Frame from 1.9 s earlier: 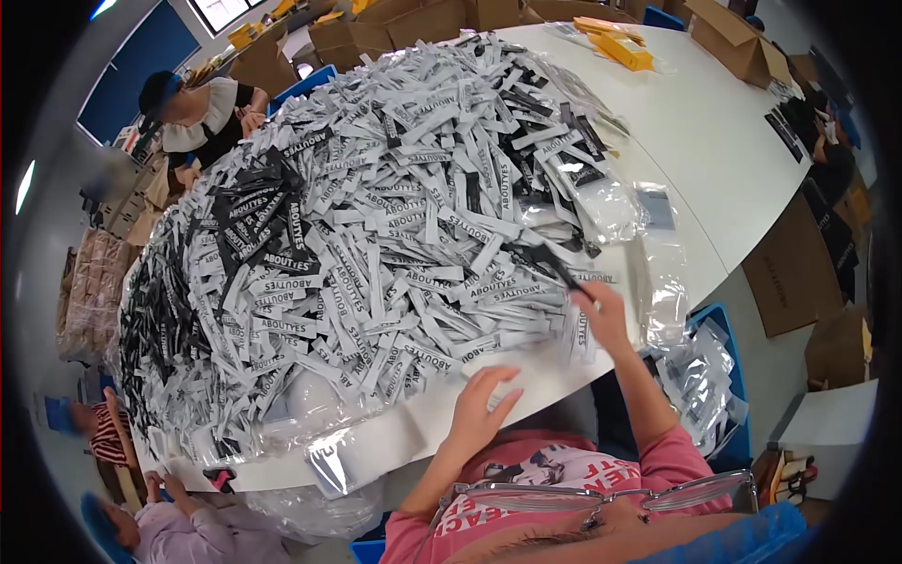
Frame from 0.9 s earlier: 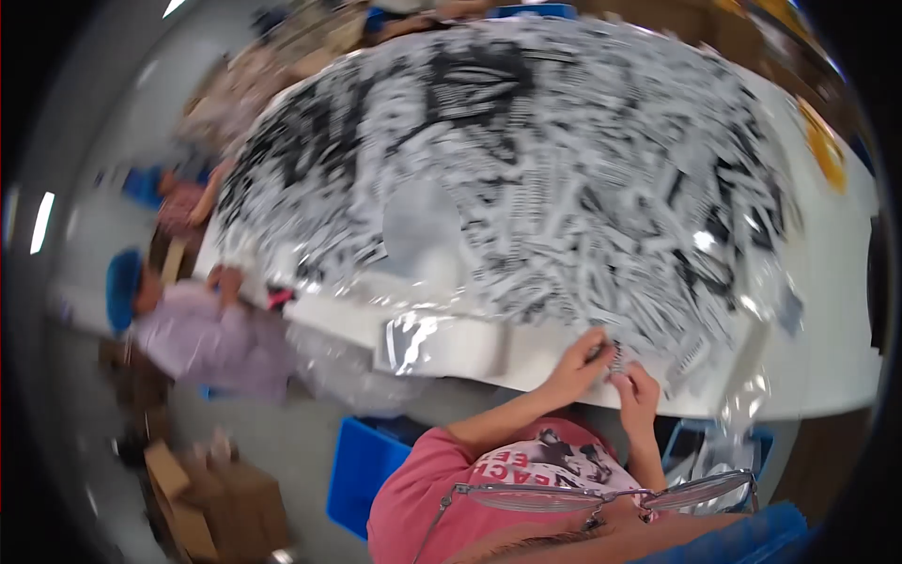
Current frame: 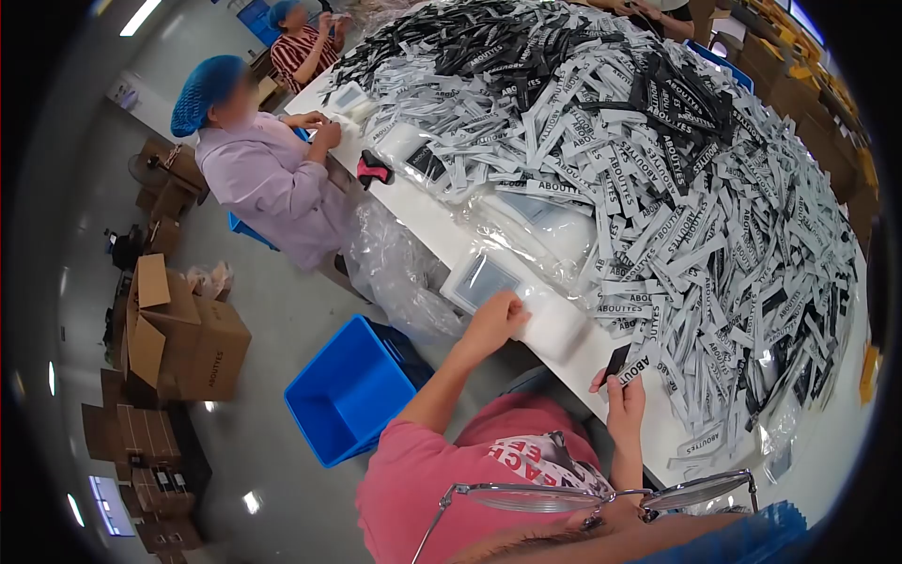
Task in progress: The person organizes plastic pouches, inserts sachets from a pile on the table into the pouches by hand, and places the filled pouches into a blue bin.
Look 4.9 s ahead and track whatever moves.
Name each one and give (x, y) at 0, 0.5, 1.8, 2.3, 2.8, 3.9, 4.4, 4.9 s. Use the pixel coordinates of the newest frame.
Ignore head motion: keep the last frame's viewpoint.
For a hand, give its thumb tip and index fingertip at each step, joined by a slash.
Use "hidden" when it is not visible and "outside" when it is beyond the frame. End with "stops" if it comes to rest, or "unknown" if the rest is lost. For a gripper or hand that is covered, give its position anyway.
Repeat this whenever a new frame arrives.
black and white sachet bunch: (624, 364) (625, 362) (669, 349) (687, 358) (645, 392) (667, 397) hidden hidden
clear plastic pouch with gray label: (514, 299) (517, 303) (585, 320) (601, 328) (593, 329) (619, 353) (635, 366) (643, 399)
left hand: (531, 321)/(518, 309) (532, 314)/(520, 309) (624, 401)/(653, 353) (622, 394)/(660, 324) (616, 392)/(668, 350) (647, 411)/(688, 370) (655, 416)/(690, 362) (660, 380)/(665, 364)
right hand: (612, 378)/(606, 377) (602, 371)/(601, 370) (639, 351)/(646, 351) (659, 368)/(667, 345) (641, 409)/(643, 410) (669, 409)/(685, 394) (661, 398)/(663, 384) (677, 399)/(684, 392)

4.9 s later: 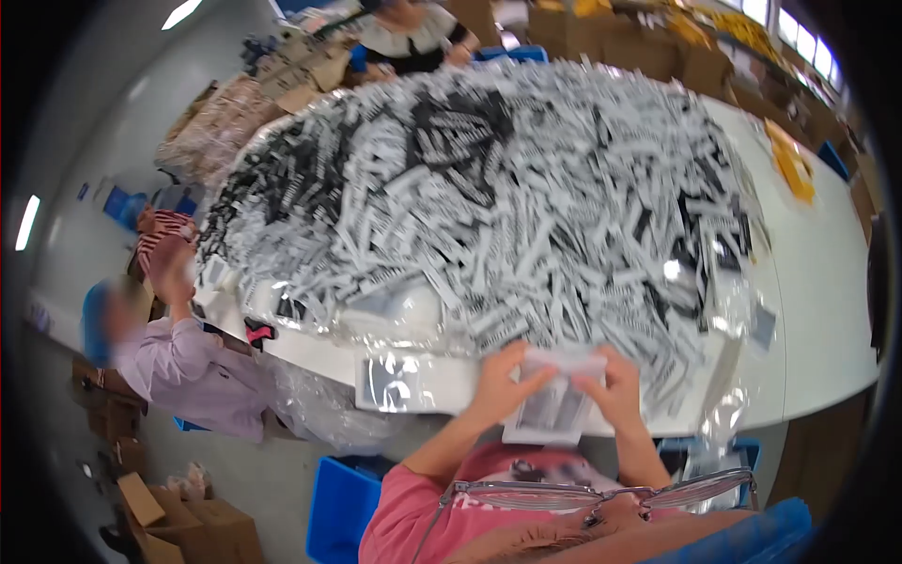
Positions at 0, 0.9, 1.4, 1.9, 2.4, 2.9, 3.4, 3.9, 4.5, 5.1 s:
clear plastic pouch with gray label: (552, 396) (685, 465) (726, 484) (686, 475) hidden hidden hidden hidden hidden hidden
clear plastic pouch with gray label: hidden hidden hidden hidden (416, 379) (410, 377) (474, 358) (543, 358) (569, 373) (570, 376)
black and white sachet bunch: hidden hidden hidden hidden hidden hidden hidden hidden (678, 308) (660, 305)
left hand: (548, 375)/(545, 360) (559, 383)/(555, 377) (567, 406)/(574, 398) (488, 376)/(473, 363) (434, 384)/(411, 370) (414, 380)/(407, 373) (510, 382)/(505, 379) (551, 387)/(542, 389) (590, 417)/(600, 367) (581, 403)/(583, 355)
right hand: (576, 380)/(580, 370) (594, 386)/(600, 382) (758, 488)/(757, 484) (734, 422)/(742, 411) (585, 374)/(578, 365) (522, 396)/(515, 383) (519, 394)/(524, 387) (568, 386)/(577, 385) (586, 390)/(589, 385) (653, 312)/(660, 301)

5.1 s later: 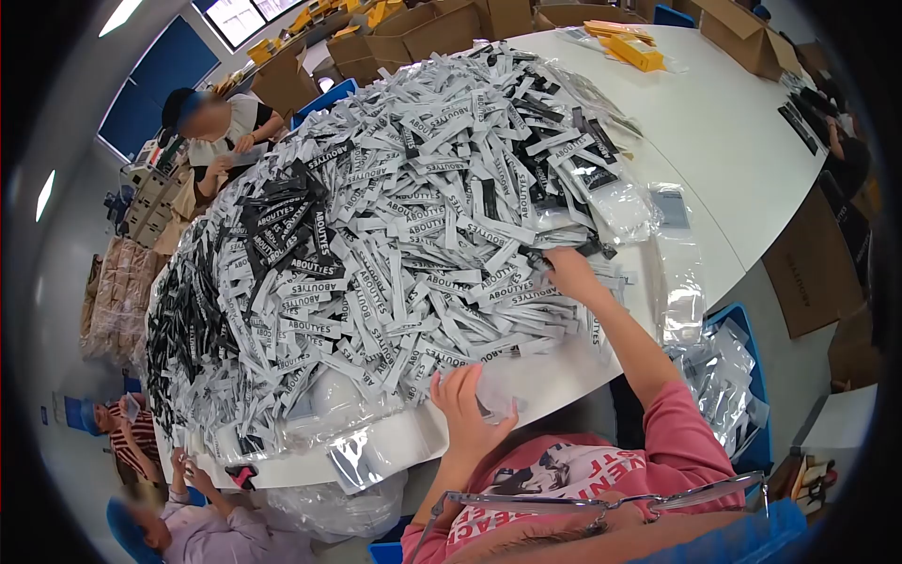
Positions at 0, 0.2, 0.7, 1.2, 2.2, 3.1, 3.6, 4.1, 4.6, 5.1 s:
clear plastic pouch with gray label: (479, 391) (476, 384) (454, 386) (459, 382) (480, 376) (503, 374) (503, 376) (505, 388) (509, 393) (539, 410)
black and white sachet bunch: (547, 262) (555, 261) (542, 346) (496, 372) hidden hidden hidden hidden hidden hidden
left hand: (510, 403)/(477, 368) (511, 396)/(472, 356) (503, 386)/(448, 351) (506, 386)/(455, 359) (528, 388)/(477, 349) (467, 379)/(474, 363) (475, 384)/(481, 373) (483, 379)/(488, 370) (501, 387)/(495, 381) (531, 410)/(525, 405)
right hand: (545, 272)/(547, 257) (554, 273)/(558, 265) (538, 359)/(553, 338) (499, 387)/(502, 364) (514, 384)/(506, 372) (532, 362)/(532, 355) (525, 392)/(520, 374) (522, 399)/(516, 390) (521, 387)/(518, 376) (555, 410)/(553, 406)

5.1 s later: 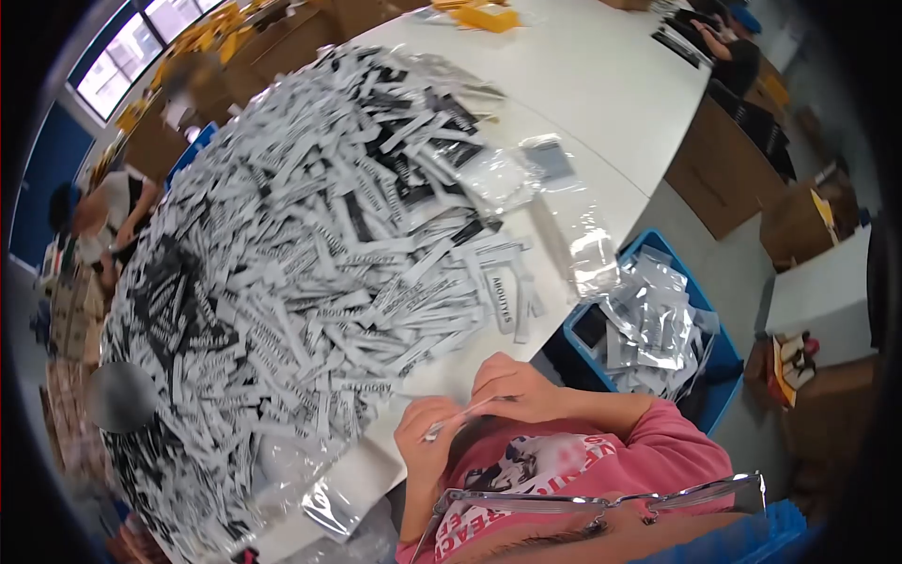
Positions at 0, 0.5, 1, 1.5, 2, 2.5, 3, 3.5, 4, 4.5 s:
clear plastic pouch with gray label: (465, 416) (572, 362) hidden hidden hidden hidden hidden hidden hidden hidden
black and white sachet bunch: (469, 230) (469, 230) (469, 230) (465, 368) (408, 381) (405, 398) (409, 420) (389, 400) (392, 422) (371, 401)
clear plastic pouch with gray label: hidden hidden (352, 487) (352, 487) (352, 487) (352, 487) (352, 487) (352, 487) (350, 489) (345, 453)
left hand: (459, 417)/(451, 414) (444, 405)/(443, 385) (449, 406)/(440, 391) (445, 383)/(442, 363) (411, 391)/(424, 385) (387, 420)/(390, 398) (376, 455)/(372, 437) (349, 485)/(337, 494) (340, 500)/(337, 503) (361, 454)/(358, 458)
right hand: (481, 412)/(477, 409) (601, 350)/(597, 346) (493, 256)/(485, 252) (470, 353)/(459, 347) (513, 261)/(511, 261) (409, 419)/(399, 405) (411, 444)/(406, 444) (379, 453)/(375, 453) (379, 469)/(376, 467) (353, 452)/(359, 448)

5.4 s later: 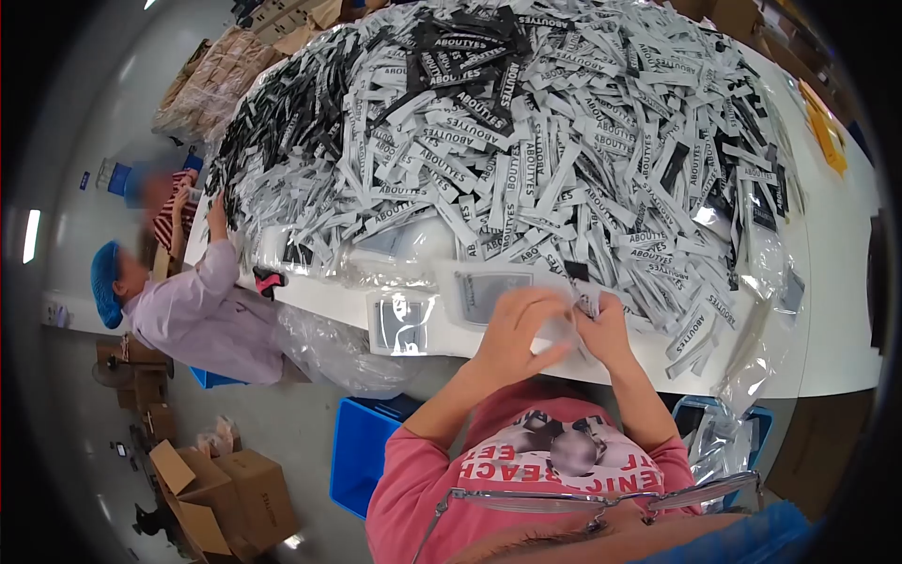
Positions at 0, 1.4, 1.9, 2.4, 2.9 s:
black and white sachet bunch: (581, 283) (601, 309) (587, 314) (572, 319) (598, 324)
clear plastic pouch with gray label: (507, 299) (519, 304) (543, 312) (575, 310) (593, 324)
left hand: (562, 342)/(555, 306) (568, 335)/(580, 277) (585, 344)/(598, 295) (586, 318)/(563, 258) (572, 318)/(584, 305)
right hand: (566, 309)/(563, 303) (597, 318)/(598, 297) (586, 316)/(581, 306) (608, 311)/(608, 304) (627, 323)/(622, 316)

